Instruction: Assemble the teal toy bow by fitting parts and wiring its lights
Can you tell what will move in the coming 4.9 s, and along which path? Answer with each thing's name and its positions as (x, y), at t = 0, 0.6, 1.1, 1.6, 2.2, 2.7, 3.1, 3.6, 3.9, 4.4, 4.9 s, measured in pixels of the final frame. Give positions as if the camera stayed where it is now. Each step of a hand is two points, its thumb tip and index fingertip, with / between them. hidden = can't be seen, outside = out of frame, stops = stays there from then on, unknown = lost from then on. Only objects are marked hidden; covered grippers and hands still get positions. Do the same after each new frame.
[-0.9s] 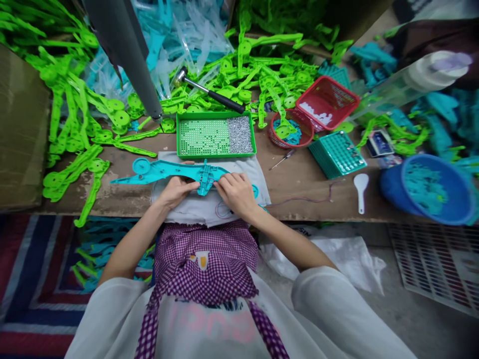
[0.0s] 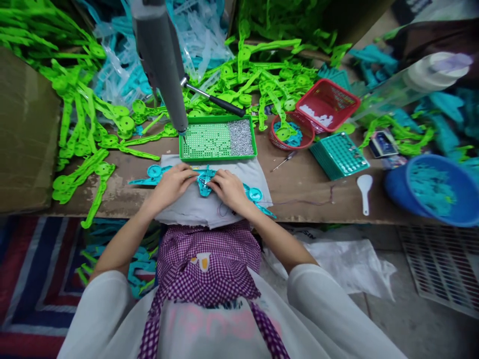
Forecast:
left hand: (195, 179)/(198, 178) (195, 177)/(193, 177) (191, 177)/(190, 177) (193, 175)/(189, 174) (188, 173)/(187, 173) (141, 161)/(135, 166) (138, 181)/(133, 185) (164, 154)/(164, 153) (164, 169)/(168, 167) (150, 171)/(149, 171) (145, 172)/(153, 167)
right hand: (206, 183)/(209, 187) (214, 183)/(214, 181) (212, 181)/(212, 177) (214, 184)/(212, 186) (217, 185)/(208, 188) (222, 185)/(219, 179) (227, 202)/(229, 205) (236, 182)/(236, 182) (242, 152)/(242, 154) (240, 170)/(241, 163) (233, 188)/(233, 173)

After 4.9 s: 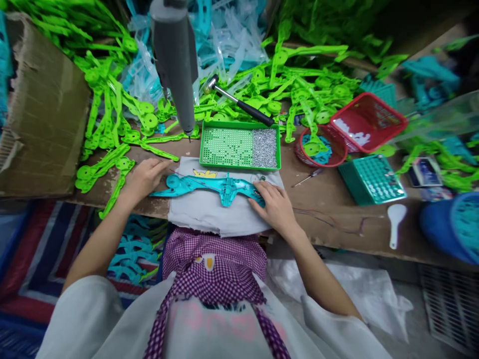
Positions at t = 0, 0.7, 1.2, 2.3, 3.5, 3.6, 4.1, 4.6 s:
teal toy bow body: (228, 189) (235, 191) (230, 190) (223, 184) (212, 192) (211, 190) (226, 192) (230, 183)
lime green plastic bow limb: (174, 138) (174, 138) (174, 138) (170, 121) (193, 161) (186, 157) (170, 159) (169, 163)
left hand: (164, 171)/(172, 167) (143, 186)/(146, 182) (153, 165)/(162, 154) (160, 133)/(169, 133) (169, 177)/(172, 178) (175, 191)/(179, 189) (181, 204)/(182, 203) (181, 204)/(182, 203)
right hand: (251, 198)/(252, 183) (256, 202)/(262, 183) (241, 203)/(237, 190) (191, 181)/(183, 172) (200, 171)/(202, 176) (196, 169)/(198, 172) (180, 174)/(186, 171) (179, 176)/(182, 172)

